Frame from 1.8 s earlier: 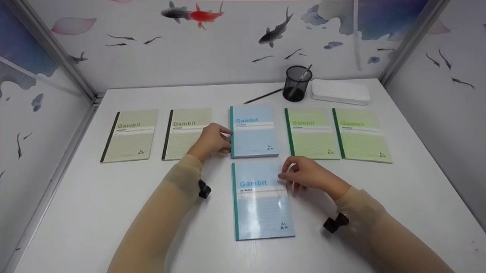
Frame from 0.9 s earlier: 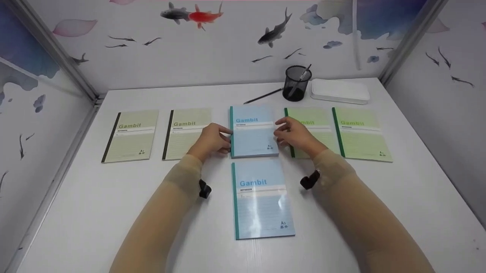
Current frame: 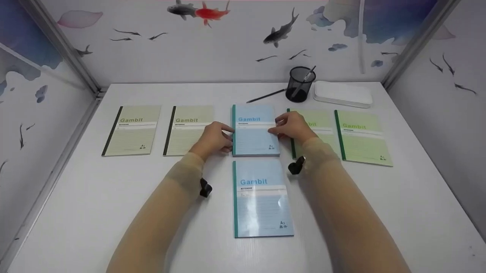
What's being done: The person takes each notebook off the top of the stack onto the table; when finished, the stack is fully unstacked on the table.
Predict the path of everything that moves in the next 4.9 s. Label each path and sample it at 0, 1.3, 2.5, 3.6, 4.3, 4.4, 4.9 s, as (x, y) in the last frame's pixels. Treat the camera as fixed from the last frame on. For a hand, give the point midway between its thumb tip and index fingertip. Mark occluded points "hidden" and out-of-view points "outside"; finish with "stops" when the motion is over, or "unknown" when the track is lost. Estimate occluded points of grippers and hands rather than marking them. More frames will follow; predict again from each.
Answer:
light blue Gambit notebook: (255, 130) (261, 127) (307, 153) (330, 195) (328, 198) stops
right hand: (276, 128) (283, 118) (331, 143) (353, 188) (349, 192) (344, 187) (304, 157)

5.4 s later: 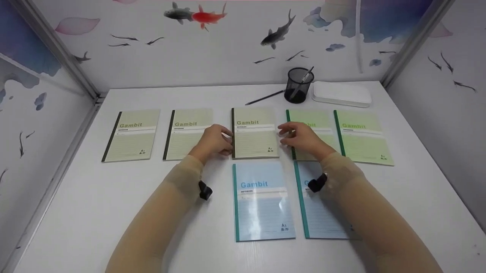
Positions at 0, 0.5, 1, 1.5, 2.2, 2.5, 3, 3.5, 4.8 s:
beige Gambit notebook: (254, 133) (254, 133) (254, 131) (254, 130) (252, 129) (249, 127) (231, 128) (211, 148) (194, 199)
left hand: (236, 142) (236, 133) (237, 130) (238, 125) (237, 125) (232, 123) (212, 125) (192, 148) (174, 198)

